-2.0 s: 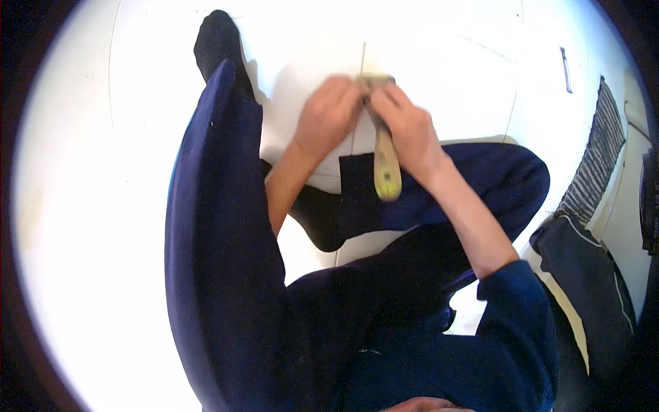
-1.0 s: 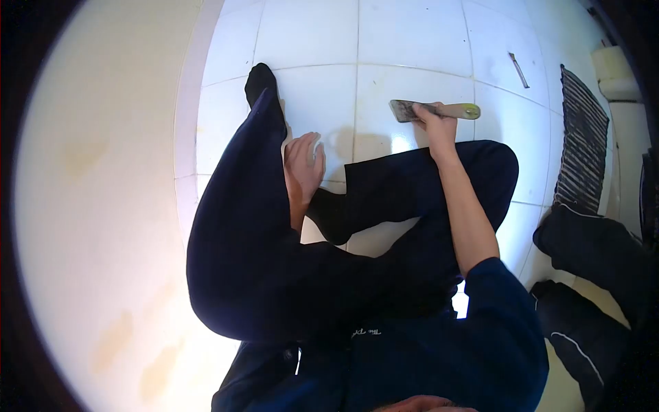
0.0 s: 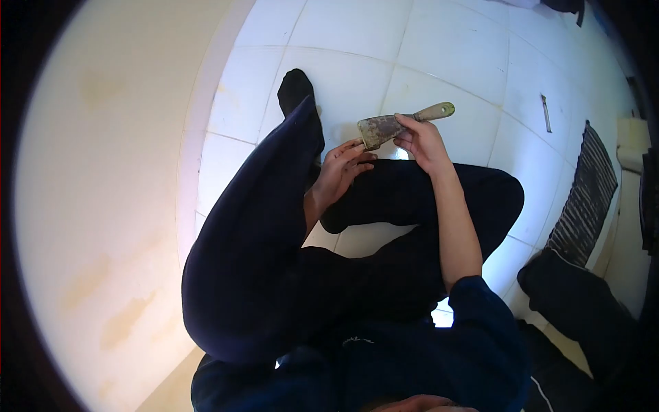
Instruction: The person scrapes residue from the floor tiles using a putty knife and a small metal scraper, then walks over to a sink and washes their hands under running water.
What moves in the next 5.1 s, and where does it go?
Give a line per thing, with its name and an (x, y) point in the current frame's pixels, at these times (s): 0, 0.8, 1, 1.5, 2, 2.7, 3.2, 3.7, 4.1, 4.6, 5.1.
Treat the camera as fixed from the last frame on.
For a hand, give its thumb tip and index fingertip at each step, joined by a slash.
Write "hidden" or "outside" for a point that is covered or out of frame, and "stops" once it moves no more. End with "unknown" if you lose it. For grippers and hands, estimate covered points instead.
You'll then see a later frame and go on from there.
putty knife with green handle: (406, 122) (400, 125) (400, 126) (450, 106) (474, 115) stops
small metal scraper: (546, 113) (546, 113) (546, 113) (546, 113) (546, 113) (546, 113) (473, 82) (400, 113) (392, 119) (404, 97) (403, 99)
left hand: (358, 145)/(370, 142) (363, 143)/(364, 145) (364, 144)/(366, 146) (362, 139)/(362, 145) (355, 138)/(352, 145) (362, 140)/(365, 146) (356, 133)/(357, 145) (364, 142)/(363, 147) stops
right hand: (400, 116)/(395, 117) (390, 112)/(388, 113) (389, 113)/(388, 114) (452, 92)/(445, 95) (532, 103)/(533, 99) (495, 101)/(509, 104) (466, 86)/(475, 84) (390, 110)/(392, 104) (386, 114)/(388, 104) (392, 101)/(394, 91) (389, 102)/(393, 97)

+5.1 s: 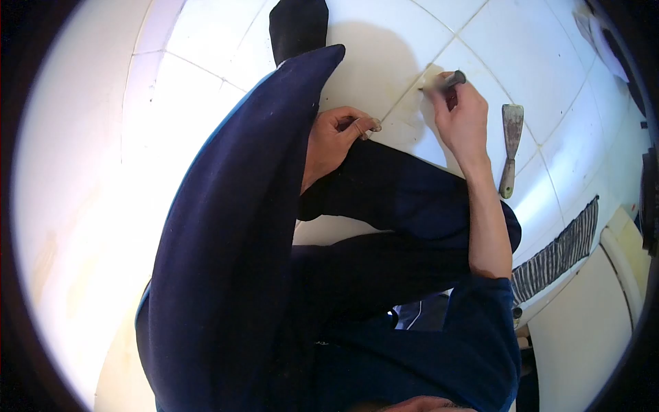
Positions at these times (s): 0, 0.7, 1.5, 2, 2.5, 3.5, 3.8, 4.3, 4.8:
small metal scraper: (444, 83) (554, 85) (595, 98) (511, 101) (483, 97) (480, 87) (468, 97) (468, 109) (474, 103)
left hand: (372, 122)/(370, 128) (365, 116)/(365, 121) (369, 116)/(368, 121) (361, 109)/(364, 126) stops
right hand: (432, 90)/(440, 85) (564, 95)/(520, 65) (532, 78)/(518, 81) (474, 87)/(480, 89) (468, 81)/(467, 85) (478, 79)/(470, 82) (469, 82)/(467, 92) (461, 89)/(461, 98) (459, 89)/(468, 100)

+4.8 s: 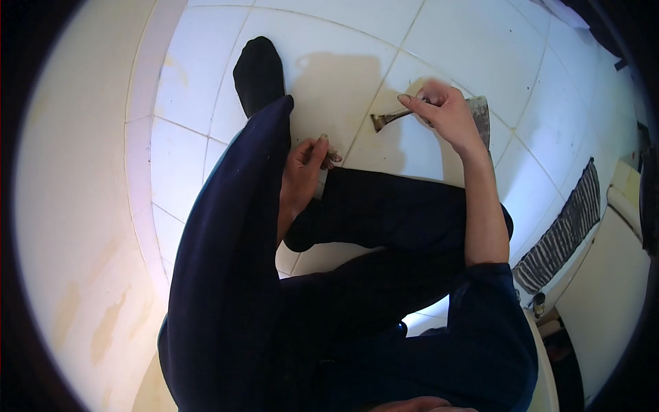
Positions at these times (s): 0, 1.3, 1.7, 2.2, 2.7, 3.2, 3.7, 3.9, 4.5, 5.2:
small metal scraper: (396, 114) (389, 148) (390, 122) (383, 112) (377, 116) (377, 118) (375, 118) (372, 119) (378, 105) (379, 104)
right hand: (405, 100)/(418, 107) (389, 146)/(383, 135) (393, 128)/(390, 115) (385, 130)/(386, 116) (382, 133)/(379, 118) (382, 133)/(378, 116) (379, 132)/(377, 117) (376, 130)/(376, 117) (377, 121)/(380, 110) (378, 119)/(384, 111)

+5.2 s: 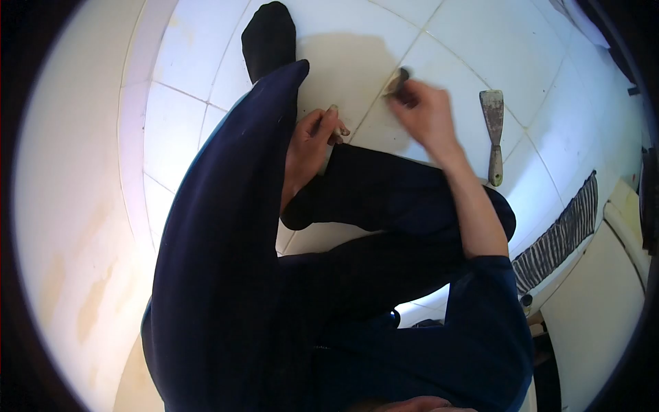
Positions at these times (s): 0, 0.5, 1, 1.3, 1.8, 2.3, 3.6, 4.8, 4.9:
small metal scraper: (396, 83) (465, 66) (458, 58) (457, 57) (455, 53) (454, 50) (387, 104) (430, 78) (439, 77)
left hand: (332, 109)/(338, 132) (333, 110)/(339, 132) (331, 110)/(338, 132) (332, 109)/(340, 132) (337, 115)/(342, 139) (339, 117)/(347, 138) (350, 130)/(351, 122) (339, 117)/(344, 131) (338, 116)/(342, 132)
right hand: (394, 98)/(400, 92) (453, 68)/(458, 66) (439, 67)/(449, 71) (437, 65)/(449, 71) (435, 62)/(448, 69) (435, 62)/(447, 68) (372, 118)/(366, 116) (438, 75)/(440, 67) (439, 77)/(444, 67)

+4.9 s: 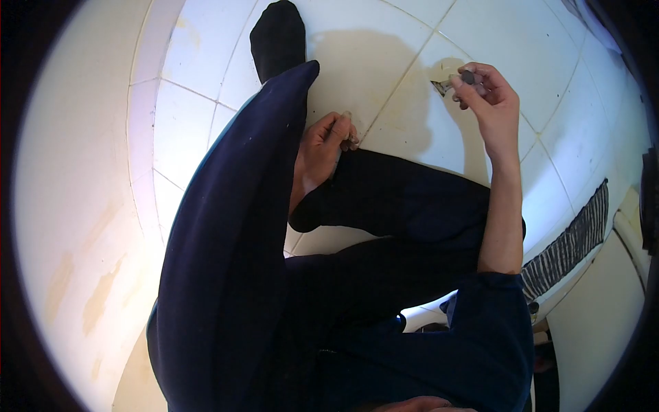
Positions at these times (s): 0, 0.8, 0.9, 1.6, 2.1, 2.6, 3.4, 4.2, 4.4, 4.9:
small metal scraper: (453, 81) (438, 79) (438, 81) (441, 83) (422, 80) (429, 70) (456, 88) (438, 77) (453, 98) (448, 97)
left hand: (349, 119)/(352, 136) (362, 134)/(355, 135) (360, 133)/(354, 136) unknown
right hand: (453, 81)/(458, 71) (443, 93)/(452, 87) (444, 92)/(453, 87) (429, 85)/(438, 78) (427, 88)/(433, 78) (443, 85)/(455, 77) (442, 89)/(447, 75) (457, 92)/(463, 73) (460, 93)/(472, 74) (442, 98)/(450, 68)

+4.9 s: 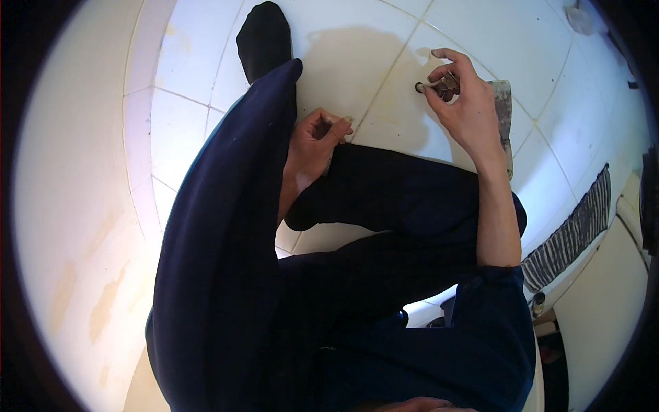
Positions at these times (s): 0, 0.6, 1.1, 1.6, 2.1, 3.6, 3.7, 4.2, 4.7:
small metal scraper: (436, 85) (409, 77) (399, 70) (408, 75) (420, 66) (421, 105) (420, 107) (363, 124) (370, 111)
left hand: (346, 121)/(342, 129) (344, 120)/(339, 129) (343, 120)/(337, 129) (342, 118)/(339, 130) (341, 118)/(338, 130) (341, 118)/(338, 132) (341, 118)/(338, 132) (364, 152)/(359, 130) (357, 132)/(355, 131)
right hand: (429, 87)/(435, 56) (410, 88)/(412, 69) (419, 82)/(423, 68) (407, 82)/(408, 70) (438, 76)/(444, 65) (438, 83)/(439, 75) (434, 84)/(436, 77) (379, 107)/(383, 101) (389, 102)/(392, 90)

